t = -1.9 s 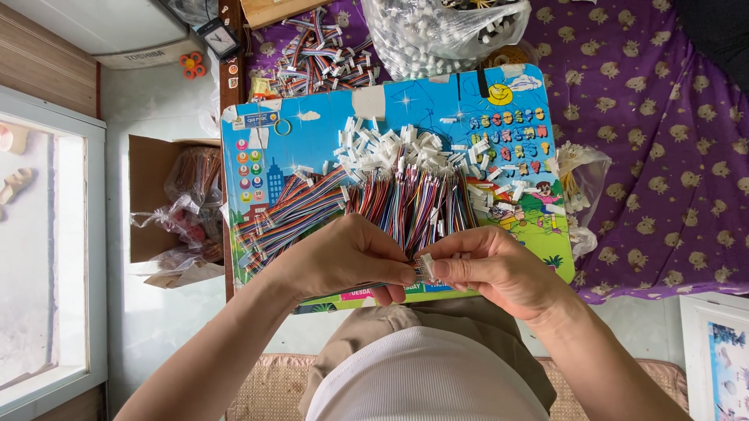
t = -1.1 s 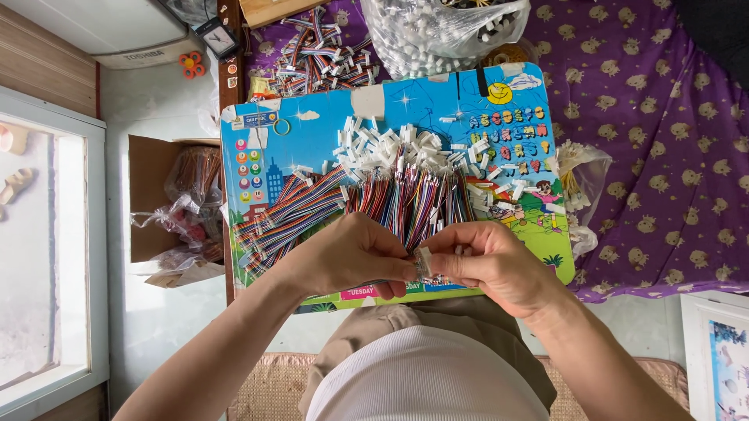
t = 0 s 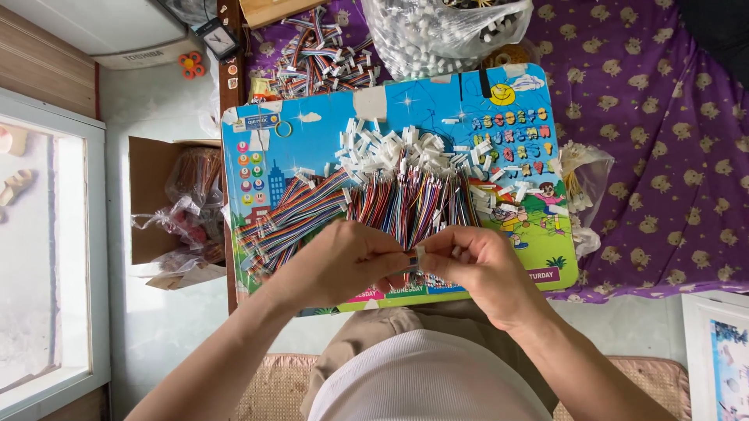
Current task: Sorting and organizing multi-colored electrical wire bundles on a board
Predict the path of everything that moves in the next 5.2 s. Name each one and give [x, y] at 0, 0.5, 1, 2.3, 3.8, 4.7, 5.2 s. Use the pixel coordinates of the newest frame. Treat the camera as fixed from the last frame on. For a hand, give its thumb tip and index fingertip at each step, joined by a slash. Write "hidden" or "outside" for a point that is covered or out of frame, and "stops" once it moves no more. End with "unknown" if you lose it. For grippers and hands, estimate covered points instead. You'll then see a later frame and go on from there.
multicolored ribbon wire bundle: [400, 260] [400, 247] [393, 246] [294, 195] stops
small white plastic connector: [421, 256] [427, 242] [417, 240] [334, 184] stops
left hand: [402, 258]/[407, 277] [410, 249]/[409, 270] [403, 252]/[393, 267] [373, 231]/[398, 238] [459, 232]/[434, 264] [451, 239]/[432, 274] [452, 238]/[436, 275]
right hand: [418, 262]/[414, 255] [422, 245]/[416, 235] [418, 249]/[413, 237] [414, 272]/[425, 293] [452, 211]/[450, 248] [451, 217]/[440, 212] [449, 223]/[442, 222]

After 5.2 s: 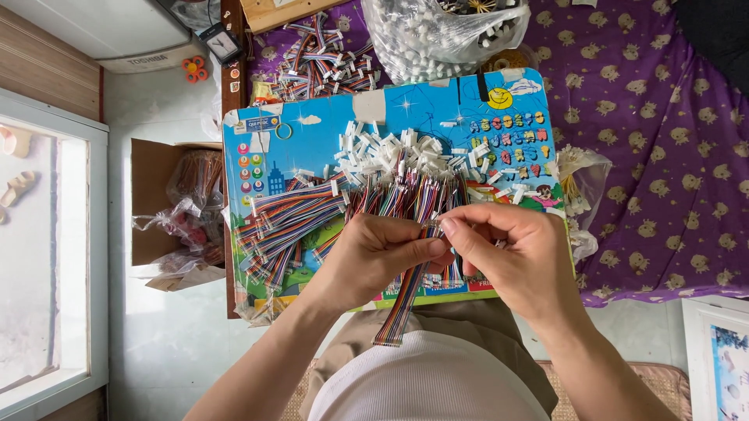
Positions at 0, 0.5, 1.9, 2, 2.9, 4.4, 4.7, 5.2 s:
multicolored ribbon wire bundle: [410, 284] [410, 289] [414, 289] [414, 289] [409, 286] [405, 252] [407, 251] [415, 231]
left hand: [450, 241]/[433, 278] [455, 251]/[444, 278] [446, 253]/[454, 263] [449, 254]/[457, 267] [450, 247]/[447, 266] [448, 240]/[450, 251] [443, 238]/[448, 251] [427, 229]/[437, 233]
right hand: [447, 226]/[440, 226] [448, 224]/[446, 235] [435, 225]/[424, 227] [444, 220]/[434, 226] [445, 218]/[435, 240] [449, 203]/[440, 218] [444, 208]/[435, 224] [463, 227]/[443, 196]

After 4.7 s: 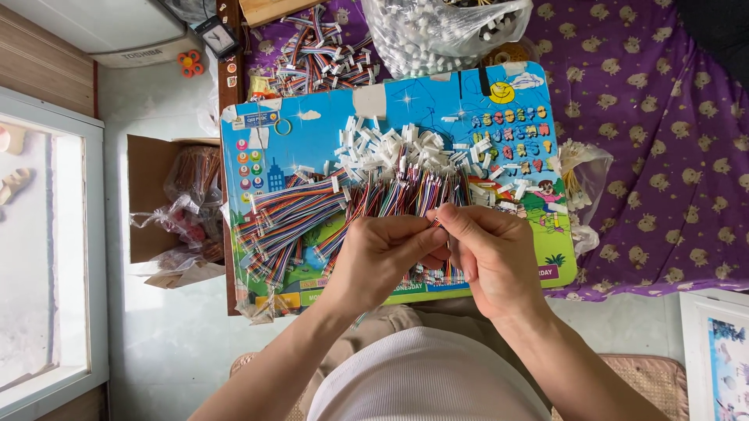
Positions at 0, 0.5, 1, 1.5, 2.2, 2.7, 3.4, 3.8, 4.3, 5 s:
multicolored ribbon wire bundle: [407, 248] [416, 228] [415, 238] [397, 256] [393, 283] [381, 294] [377, 290] [380, 288] [381, 282] [395, 274]
small white plastic connector: hidden [457, 234] hidden hidden [436, 249] [446, 255] [445, 258] [443, 260] [439, 257] [438, 249]
left hand: [444, 234]/[449, 248] [428, 225]/[437, 230] [427, 241]/[435, 248] [418, 233]/[425, 241] [437, 264]/[440, 273] [432, 280]/[438, 284] [432, 280]/[439, 283] [426, 276]/[433, 279] [424, 270]/[429, 275] [417, 258]/[424, 274]
right hand: [445, 204]/[436, 221] [464, 223]/[443, 192] [453, 231]/[434, 230] [449, 239]/[439, 238] [441, 255]/[420, 239] [462, 259]/[443, 253] [460, 263]/[442, 253] [453, 263]/[438, 255] [444, 259]/[434, 253] [437, 252]/[432, 249]

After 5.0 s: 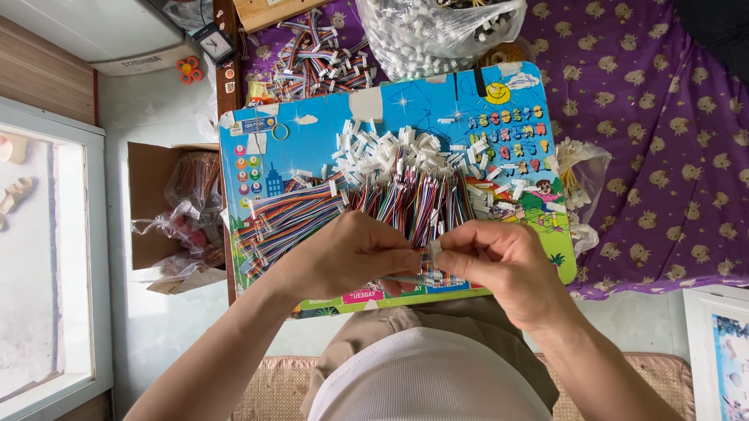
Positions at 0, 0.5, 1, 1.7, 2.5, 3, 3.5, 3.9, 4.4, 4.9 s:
multicolored ribbon wire bundle: [392, 276] [390, 261] [387, 266] [395, 265] [394, 249] [397, 246] [385, 244] [379, 250] [372, 249] [372, 250]
small white plastic connector: [434, 250] [430, 244] [430, 247] [429, 248] [425, 243] [438, 236] [455, 220] [454, 221] [445, 222] [447, 224]
left hand: [413, 260]/[421, 276] [411, 254]/[417, 272] [402, 240]/[412, 257] [416, 253]/[418, 279] [410, 252]/[407, 279] [427, 248]/[424, 267] [433, 253]/[435, 251] [429, 256]/[418, 261] [419, 263]/[412, 263] [422, 258]/[408, 261]
right hand: [434, 253]/[429, 250] [430, 251]/[426, 247] [431, 256]/[426, 251] [426, 256]/[424, 247] [426, 253]/[422, 245] [441, 240]/[432, 233] [461, 220]/[458, 213] [463, 221]/[457, 217] [452, 228]/[442, 222] [454, 232]/[445, 226]

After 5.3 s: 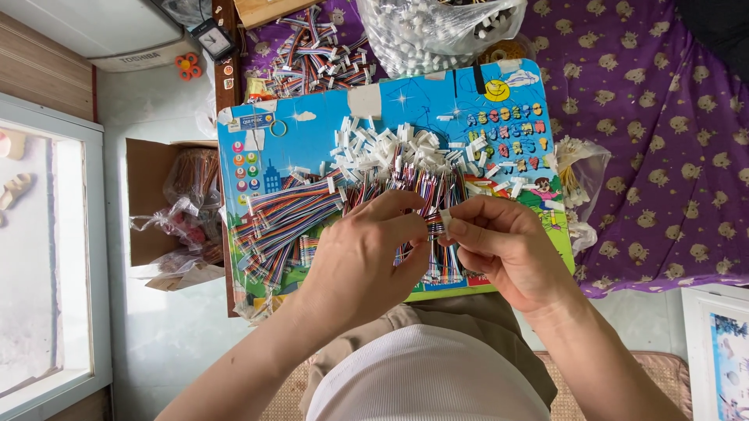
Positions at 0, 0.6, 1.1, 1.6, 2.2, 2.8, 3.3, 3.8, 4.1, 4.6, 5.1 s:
multicolored ribbon wire bundle: [374, 237] [367, 242] [373, 247] [370, 221] [370, 228] [369, 227] [367, 226] [362, 221] [366, 226] [363, 233] [362, 233]
small white plastic connector: [446, 221] [439, 219] [442, 222] [457, 207] [459, 210] [458, 210] [455, 213] [454, 214] [451, 215] [443, 218] [437, 218]
left hand: [421, 242]/[418, 253] [426, 242]/[425, 251] [433, 248]/[444, 229] [453, 274]/[448, 277] [436, 252]/[445, 240] [435, 254]/[446, 249] [422, 236]/[429, 245] [436, 234]/[420, 243] [438, 236]/[429, 240] [426, 228]/[416, 235] [422, 235]/[418, 241]
right hand: [453, 227]/[442, 219] [448, 227]/[437, 223] [452, 221]/[439, 215] [467, 206]/[463, 201] [468, 212]/[462, 203] [468, 212]/[462, 205] [464, 216]/[461, 209] [464, 216]/[459, 209] [458, 220]/[451, 210] [448, 224]/[442, 215] [442, 226]/[437, 220]

